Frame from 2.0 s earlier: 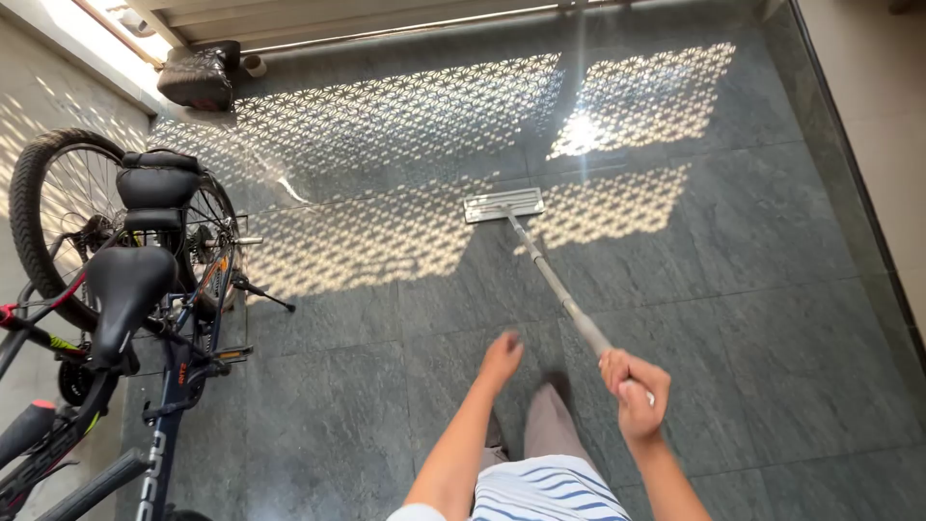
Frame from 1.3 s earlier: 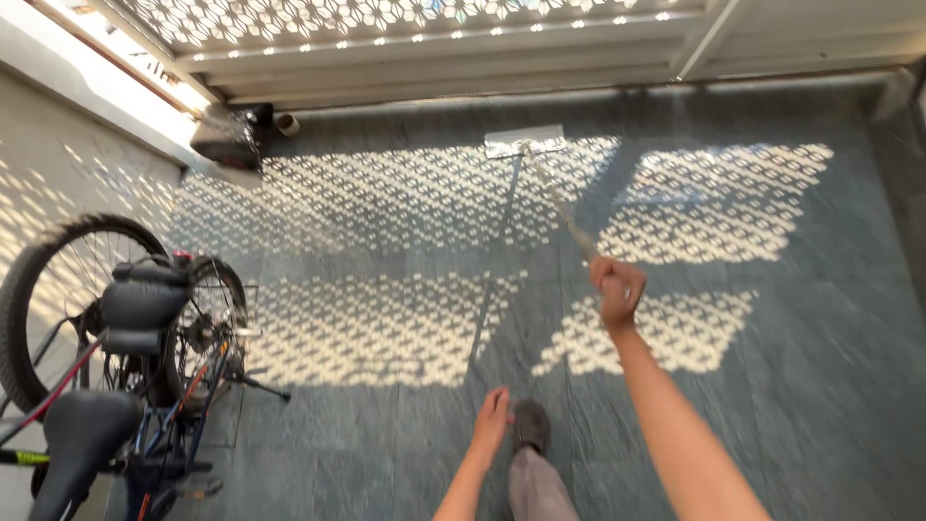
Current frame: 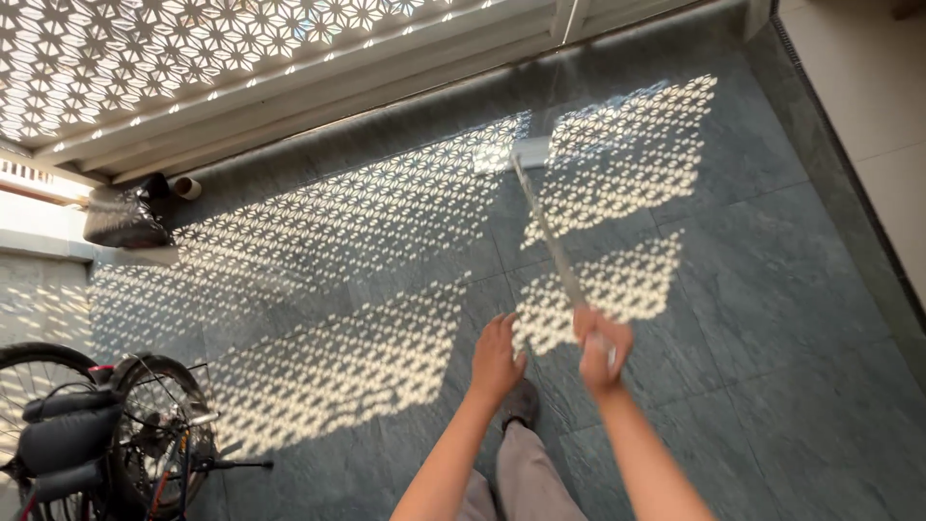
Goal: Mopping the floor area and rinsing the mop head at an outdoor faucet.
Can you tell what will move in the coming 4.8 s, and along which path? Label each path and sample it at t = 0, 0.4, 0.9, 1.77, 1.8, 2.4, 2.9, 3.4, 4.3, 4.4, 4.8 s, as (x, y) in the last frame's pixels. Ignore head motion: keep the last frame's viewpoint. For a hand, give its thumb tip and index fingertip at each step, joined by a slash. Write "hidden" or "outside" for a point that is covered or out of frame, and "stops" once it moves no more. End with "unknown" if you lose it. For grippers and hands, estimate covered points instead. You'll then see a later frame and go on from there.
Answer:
flat mop with metal handle: (541, 220) (553, 93) (671, 304) outside outside (688, 262) (746, 37) outside (803, 161) (825, 121) (860, 32)
left hand: (523, 353)/(512, 314) (491, 366)/(482, 337) (726, 424)/(716, 407) (532, 232)/(534, 208) (530, 232)/(532, 208) (658, 341)/(677, 315) (576, 240)/(582, 218) (531, 216)/(535, 200) (633, 308)/(649, 295) (613, 278)/(626, 265) (582, 202)/(588, 191)
right hand: (595, 334)/(587, 343) (592, 160)/(593, 171) outside (668, 54)/(667, 69) (667, 53)/(666, 69) (693, 455)/(689, 459) (759, 138)/(754, 145) (743, 38)/(740, 49) (809, 320)/(793, 319) (843, 255)/(830, 259) (850, 99)/(833, 107)

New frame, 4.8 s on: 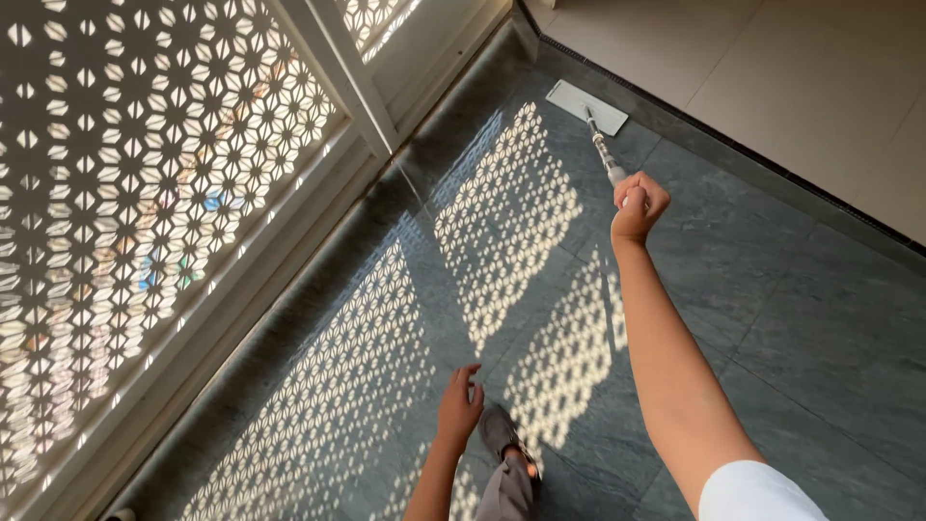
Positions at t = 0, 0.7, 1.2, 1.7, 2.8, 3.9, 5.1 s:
flat mop with metal handle: (599, 140) outside outside outside outside outside outside
left hand: (481, 389)/(480, 370) outside outside outside outside outside outside
right hand: (633, 197)/(625, 207) outside outside outside outside outside outside

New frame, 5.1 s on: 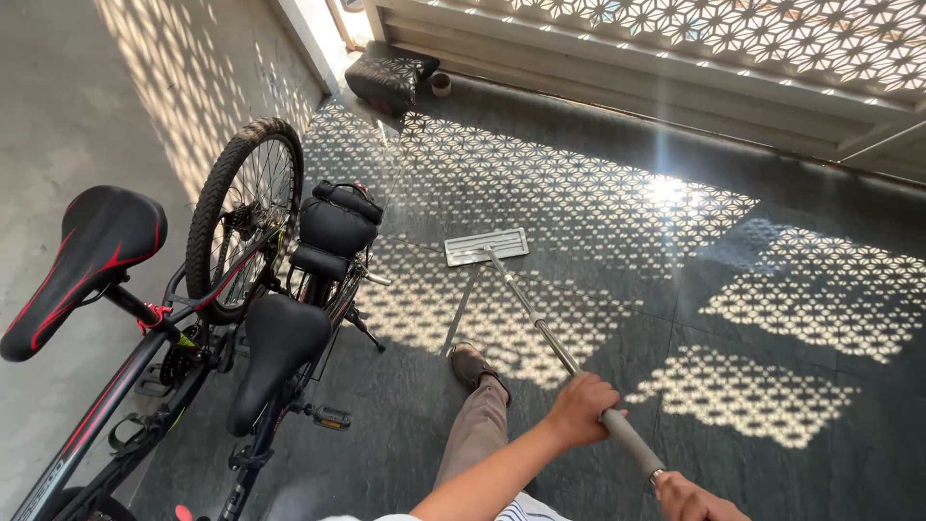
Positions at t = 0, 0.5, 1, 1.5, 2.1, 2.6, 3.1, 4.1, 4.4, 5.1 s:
flat mop with metal handle: (541, 326) (449, 155) (377, 101) (352, 57) (405, 74) (437, 28) outside (361, 29) (375, 33) outside
black padded bag: (388, 78) (388, 78) (388, 78) (388, 78) (388, 78) (388, 78) (364, 31) (318, 90) (310, 111) (313, 122)
left hand: (624, 415)/(607, 411) (518, 201)/(509, 205) (451, 142)/(444, 154) (409, 92)/(402, 94) (468, 123)/(457, 117) (505, 80)/(498, 92) (426, 6)/(429, 21) (422, 71)/(416, 78) (444, 72)/(437, 82) (407, 51)/(392, 12)
right hand: (676, 500)/(676, 511) (547, 231)/(553, 233) (470, 150)/(481, 149) (426, 73)/(430, 74) (526, 62)/(533, 65) outside outside outside outside outside

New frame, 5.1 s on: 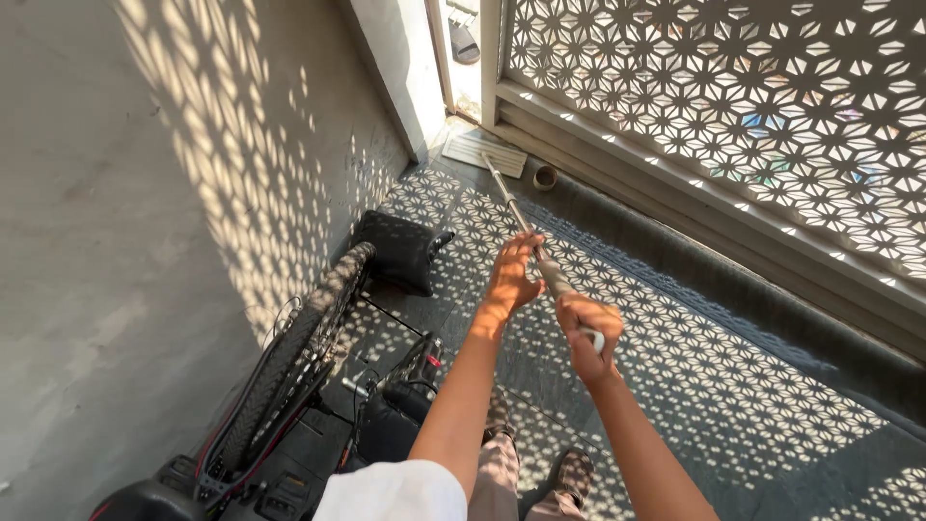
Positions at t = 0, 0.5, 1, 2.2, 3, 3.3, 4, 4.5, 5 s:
flat mop with metal handle: (514, 207) (479, 222) (470, 181) (612, 257) (561, 211) (547, 200) (618, 333) (645, 281) (627, 509)
small round cup: (544, 177) (544, 177) (544, 177) (544, 177) (493, 127) (488, 132) (458, 136) stops
left hand: (544, 280)/(540, 237) (528, 272)/(524, 265) (512, 242)/(504, 242) (621, 312)/(611, 309) (593, 268)/(585, 269) (568, 250)/(559, 249) (642, 395)/(621, 401) (640, 343)/(631, 343) (655, 502)/(638, 504)
right hand: (569, 330)/(574, 331) (548, 361)/(559, 364) (482, 300)/(491, 300) (603, 418)/(616, 412) (618, 370)/(628, 368) (585, 325)/(591, 322) outside (657, 473)/(669, 464) outside

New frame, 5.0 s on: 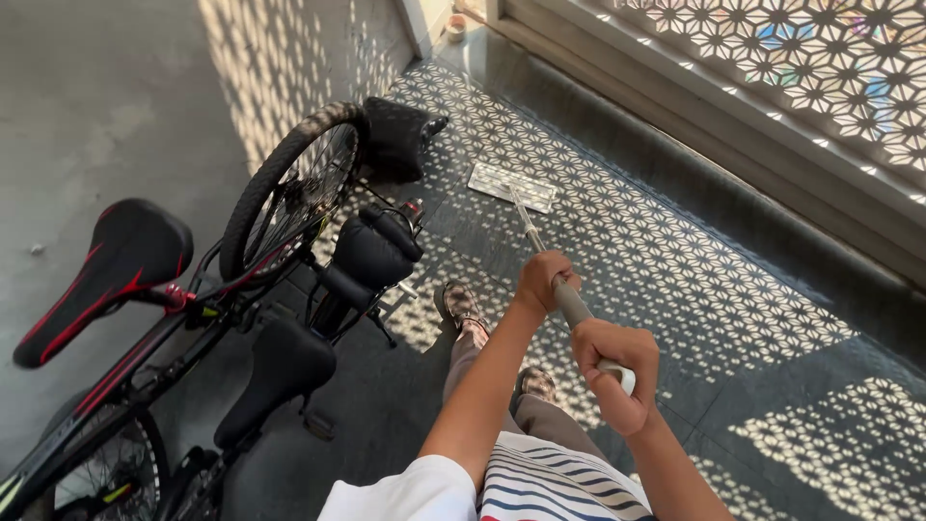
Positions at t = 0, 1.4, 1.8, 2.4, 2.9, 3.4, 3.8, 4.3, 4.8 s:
flat mop with metal handle: (532, 232) outside outside outside outside outside outside outside outside
left hand: (577, 277)/(562, 279) outside outside outside outside outside outside outside outside
right hand: (599, 384)/(606, 377) outside outside outside outside outside outside outside outside

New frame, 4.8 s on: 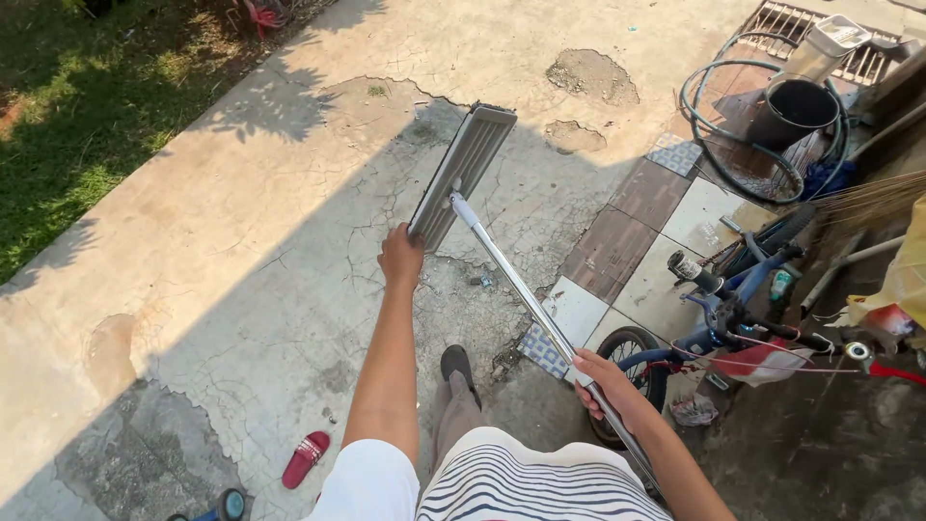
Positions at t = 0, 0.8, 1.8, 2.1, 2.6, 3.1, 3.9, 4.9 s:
flat mop with metal handle: (550, 327) (641, 89) outside outside outside outside outside outside
left hand: (422, 240)/(409, 229) (672, 23)/(644, 34) outside outside outside outside outside outside
right hand: (576, 359)/(562, 356) (638, 108)/(639, 109) outside outside outside outside outside outside

